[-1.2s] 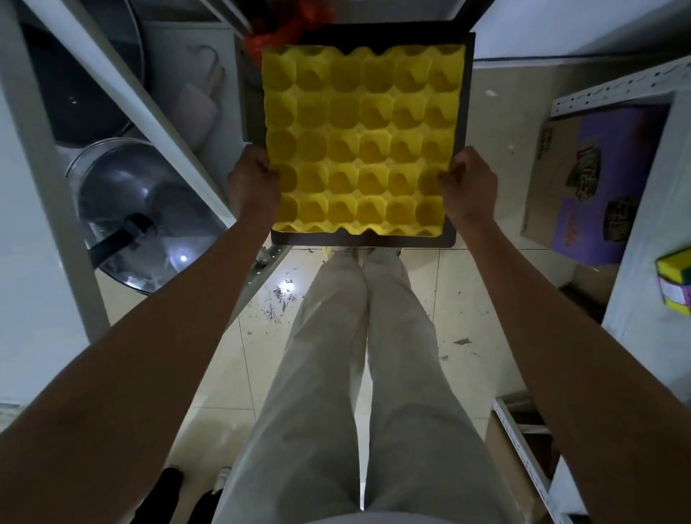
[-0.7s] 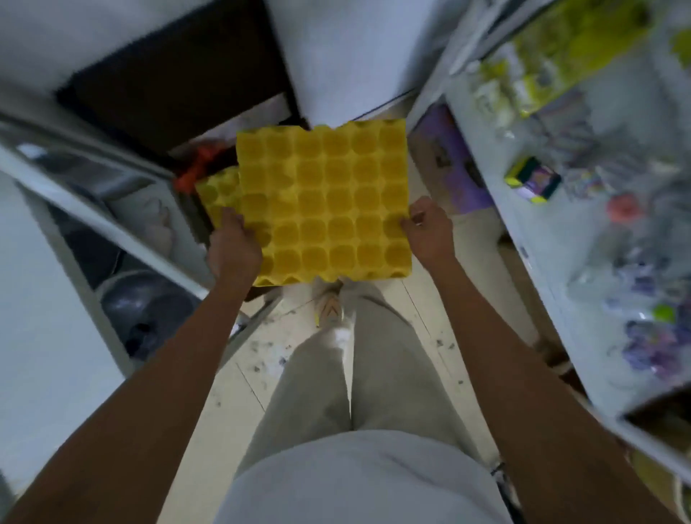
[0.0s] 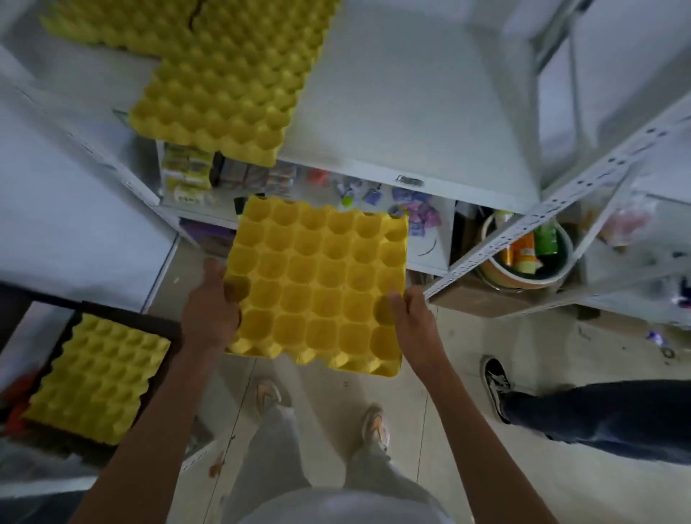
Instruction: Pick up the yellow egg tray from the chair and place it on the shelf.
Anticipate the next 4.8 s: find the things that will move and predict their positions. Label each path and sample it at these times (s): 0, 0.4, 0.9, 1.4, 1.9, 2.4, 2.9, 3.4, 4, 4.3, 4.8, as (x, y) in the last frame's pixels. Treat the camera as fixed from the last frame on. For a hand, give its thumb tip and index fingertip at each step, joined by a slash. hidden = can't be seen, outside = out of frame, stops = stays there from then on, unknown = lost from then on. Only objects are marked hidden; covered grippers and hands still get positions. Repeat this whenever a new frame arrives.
yellow egg tray: (318, 284) (389, 274) (379, 185) (381, 77) (391, 31) (386, 17) (362, 44) stops
yellow egg tray: (97, 376) (97, 376) (97, 376) (97, 376) (97, 376) (97, 376) (97, 376) (97, 376) (97, 376) (97, 376) (124, 373)
left hand: (221, 287)/(221, 275) (267, 269)/(270, 253) (266, 183)/(266, 164) (320, 79)/(313, 80) (362, 47)/(341, 40) (371, 51)/(366, 40) (308, 30)/(294, 24) (118, 331)/(66, 342) (101, 488)/(86, 489) (88, 447)/(81, 455) (66, 428)/(55, 438)
right hand: (394, 292)/(403, 308) (465, 267)/(467, 287) (458, 197)/(458, 208) (451, 101)/(451, 120) (452, 56)/(458, 64) (449, 48)/(455, 56) (386, 24)/(394, 3) (141, 204)/(111, 177) (101, 376)/(114, 359) (107, 359)/(121, 348) (117, 330)/(124, 326)

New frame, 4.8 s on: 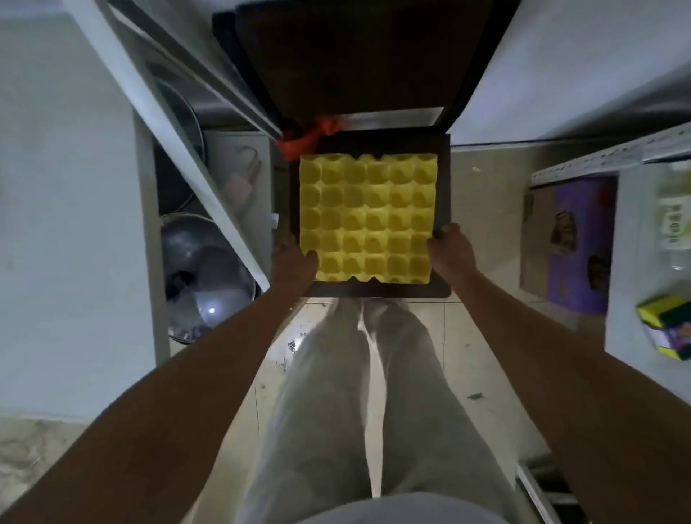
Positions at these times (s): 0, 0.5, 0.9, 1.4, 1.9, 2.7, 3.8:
yellow egg tray: (367, 218) (371, 221) (403, 236) (522, 333) outside outside outside
left hand: (310, 256)/(295, 236) (316, 240)/(305, 224) (340, 238)/(334, 246) (467, 286)/(444, 293) (583, 496)/(543, 500) outside outside
right hand: (435, 240)/(439, 237) (432, 252)/(430, 246) (477, 265)/(470, 265) (583, 436)/(579, 421) outside outside outside

